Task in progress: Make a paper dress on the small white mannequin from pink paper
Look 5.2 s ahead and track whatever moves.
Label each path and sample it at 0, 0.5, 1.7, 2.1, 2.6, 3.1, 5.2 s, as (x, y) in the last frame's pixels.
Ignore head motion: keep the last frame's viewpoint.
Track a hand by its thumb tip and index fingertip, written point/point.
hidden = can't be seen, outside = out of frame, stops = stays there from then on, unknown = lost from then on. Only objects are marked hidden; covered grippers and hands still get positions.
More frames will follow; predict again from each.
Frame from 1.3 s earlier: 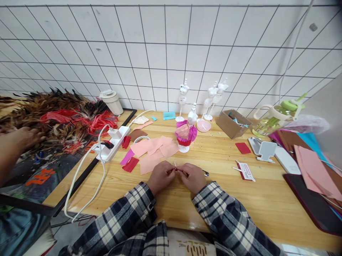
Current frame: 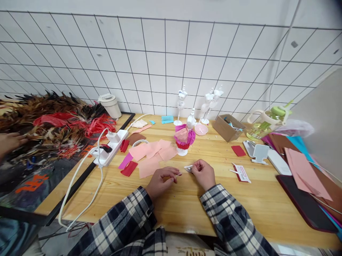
thin white tape strip: (234, 171) (234, 171) (234, 171) (234, 171) (234, 171) hidden (246, 169)
left hand: (176, 178)/(177, 184) (175, 180)/(177, 185) (180, 189)/(180, 197) (183, 177)/(184, 181) (203, 176)/(198, 171) (202, 169)/(200, 166) (188, 189)/(186, 190)
right hand: (192, 166)/(193, 169) (280, 117)/(274, 114) (182, 185)/(180, 186) (203, 163)/(200, 164) (204, 159)/(203, 159) (217, 158)/(214, 157) (245, 165)/(243, 168)

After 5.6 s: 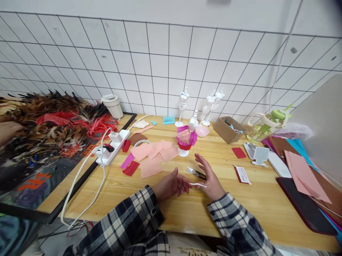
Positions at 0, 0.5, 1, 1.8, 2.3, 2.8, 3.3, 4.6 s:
thin white tape strip: (198, 185) (189, 182) (184, 176) (184, 181) (191, 177) (238, 160) hidden hidden
left hand: (176, 167)/(189, 187) (183, 180)/(182, 186) (184, 177)/(186, 181) (183, 181)/(184, 182) (186, 186)/(187, 188) (186, 191)/(186, 194) (186, 189)/(186, 192) (195, 176)/(192, 171)
right hand: (195, 183)/(198, 156) (190, 180)/(194, 157) (188, 177)/(184, 177) (188, 181)/(186, 182) (192, 177)/(192, 179) (240, 158)/(246, 162) (242, 124)/(238, 120) (203, 158)/(201, 158)

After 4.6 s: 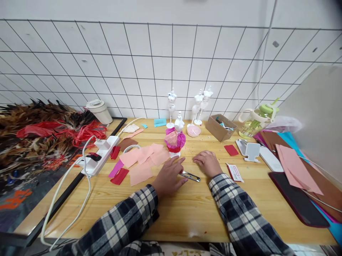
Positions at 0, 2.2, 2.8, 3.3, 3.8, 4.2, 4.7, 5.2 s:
black-handled thread snips: (190, 176) (190, 176) (212, 200) (204, 208) (218, 212) stops
small pink paper piece: hidden (148, 164) (174, 187) (169, 191) (173, 191) (173, 194) (174, 192) (168, 175)
left hand: (185, 179)/(183, 175) (153, 170)/(155, 167) (164, 203)/(171, 193) (162, 197)/(162, 197) (162, 198)/(164, 199) (162, 197)/(164, 200) (164, 197)/(165, 198) (165, 175)/(166, 176)
right hand: (194, 160)/(193, 159) (168, 211)/(164, 208) (214, 194)/(213, 192) (208, 194)/(207, 183) (210, 198)/(206, 183) (209, 197)/(205, 183) (211, 199)/(210, 183) (168, 174)/(171, 173)

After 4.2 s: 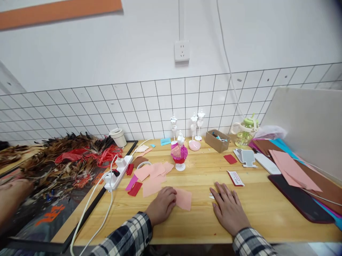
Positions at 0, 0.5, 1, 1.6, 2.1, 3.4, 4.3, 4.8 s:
small pink paper piece: (183, 199) (183, 198) (177, 184) (178, 183) (178, 184) stops
left hand: (173, 203)/(175, 205) (175, 203)/(176, 204) (175, 184)/(175, 185) (174, 184)/(176, 187) (174, 184)/(175, 186) (176, 186)/(178, 185) (180, 189)/(180, 189) (178, 186)/(179, 186)
right hand: (217, 203)/(211, 189) (218, 203)/(215, 188) (177, 182)/(179, 181) (182, 184)/(183, 187) (182, 185)/(183, 185) (184, 187)/(181, 185) (184, 186)/(182, 178) (184, 187)/(183, 186)

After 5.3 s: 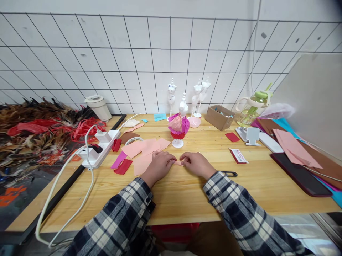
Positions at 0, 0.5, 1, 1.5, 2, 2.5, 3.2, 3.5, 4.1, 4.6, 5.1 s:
black-handled thread snips: (229, 174) (229, 174) (229, 174) (229, 174) (229, 174) (194, 148) (186, 149) (186, 149) (175, 152) stops
small pink paper piece: (178, 163) (179, 164) (172, 153) (172, 155) (165, 152) (167, 141) (171, 147) (170, 148) (165, 146) stops
left hand: (173, 161)/(176, 161) (173, 162)/(173, 162) (176, 156)/(175, 154) (175, 155)/(173, 155) (172, 154)/(169, 155) (173, 144)/(170, 145) (173, 149)/(172, 146) (176, 154)/(173, 151) (172, 149)/(168, 148) stops
right hand: (183, 163)/(181, 163) (186, 164)/(186, 165) (178, 158)/(180, 159) (176, 161)/(177, 162) (202, 161)/(200, 158) (196, 154)/(194, 151) (177, 153)/(179, 154) (177, 154)/(179, 154) (177, 151)/(173, 159) stops

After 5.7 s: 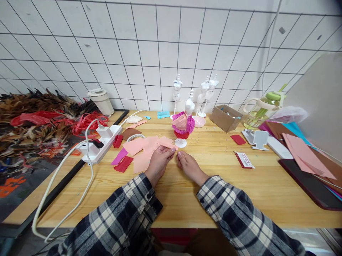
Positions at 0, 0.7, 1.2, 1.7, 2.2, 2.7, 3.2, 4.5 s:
black-handled thread snips: (178, 153) (178, 157) (181, 158) (182, 161) (181, 159) (181, 159) (180, 158) (179, 154)

